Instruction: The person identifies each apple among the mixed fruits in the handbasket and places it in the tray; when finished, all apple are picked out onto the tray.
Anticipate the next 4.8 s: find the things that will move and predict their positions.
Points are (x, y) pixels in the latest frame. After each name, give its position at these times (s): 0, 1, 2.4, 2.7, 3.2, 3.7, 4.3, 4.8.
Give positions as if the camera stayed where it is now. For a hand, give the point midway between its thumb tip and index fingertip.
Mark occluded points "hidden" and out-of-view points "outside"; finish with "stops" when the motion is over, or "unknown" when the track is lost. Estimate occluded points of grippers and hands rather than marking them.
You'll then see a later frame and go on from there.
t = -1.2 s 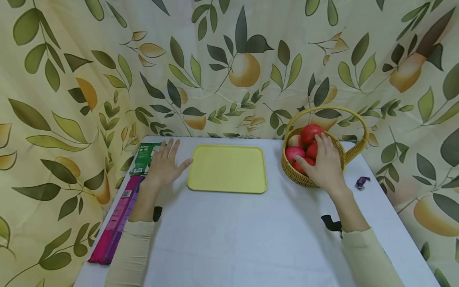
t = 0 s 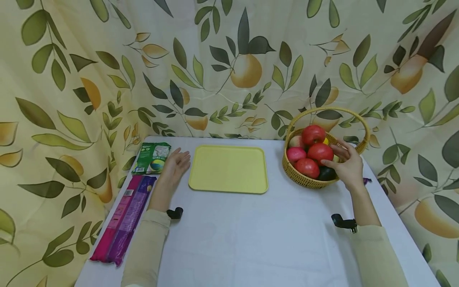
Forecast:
red apple: (321, 154) (325, 153) (303, 146) (293, 144) (271, 136) (255, 135) (232, 138) (217, 145)
left hand: (189, 151) (196, 163) stops
right hand: (338, 147) (344, 149) (323, 139) (312, 136) (290, 129) (273, 128) (249, 132) (232, 139)

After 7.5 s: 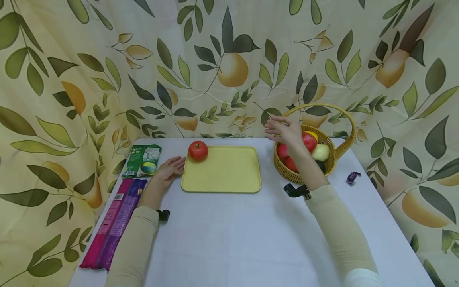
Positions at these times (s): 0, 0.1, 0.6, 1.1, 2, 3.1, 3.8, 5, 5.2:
red apple: (307, 143) (307, 143) (307, 143) (307, 143) (304, 143) (306, 135) (289, 132) (246, 133) (242, 135)
right hand: (278, 119) (284, 120) (309, 122) (321, 127) (314, 137) (326, 125) (310, 123) (265, 125) (260, 127)

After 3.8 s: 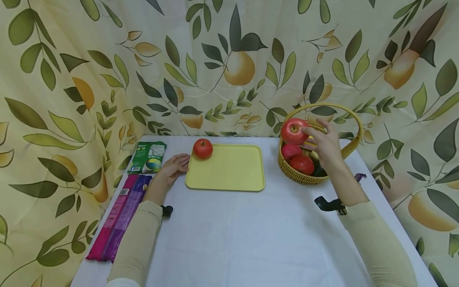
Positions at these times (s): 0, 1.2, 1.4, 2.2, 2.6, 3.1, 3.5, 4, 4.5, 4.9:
red apple: (295, 132) (252, 132) (247, 134) (231, 142) (227, 147) stops
right hand: (317, 122) (270, 124) (265, 127) (248, 136) (242, 140) (241, 140) (245, 139) (262, 129) (285, 130) (302, 137)

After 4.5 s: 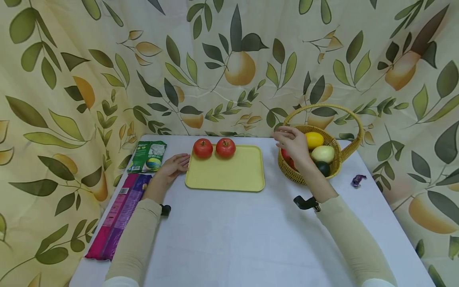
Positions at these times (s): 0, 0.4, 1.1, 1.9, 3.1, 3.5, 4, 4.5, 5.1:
red apple: (302, 165) (302, 165) (302, 165) (302, 165) (306, 159) (297, 157) (281, 153) (258, 151) (234, 153)
right hand: (285, 131) (302, 138) (314, 158) (315, 160) (326, 150) (318, 148) (301, 144) (277, 144) (251, 145)

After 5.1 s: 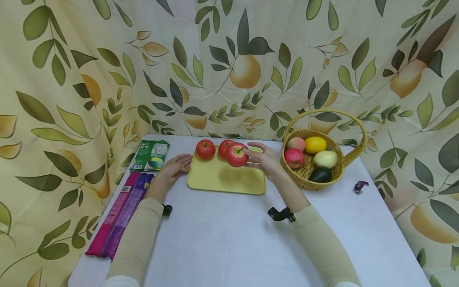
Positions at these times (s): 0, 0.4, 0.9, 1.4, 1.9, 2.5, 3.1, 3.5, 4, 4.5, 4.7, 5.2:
red apple: (237, 155) (223, 158) (209, 163) (203, 170) stops
right hand: (254, 147) (240, 150) (225, 157) (218, 162) (227, 156) (261, 137) (294, 135) (303, 141) (307, 149) (309, 151) (311, 146) (310, 142)

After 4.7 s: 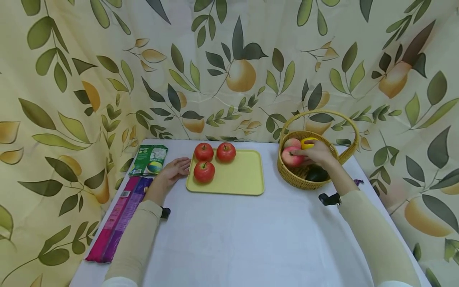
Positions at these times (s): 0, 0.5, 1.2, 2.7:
pink apple: (293, 157) (290, 151) (263, 157) (229, 171)
right hand: (306, 147) (305, 142) (277, 148) (243, 163)

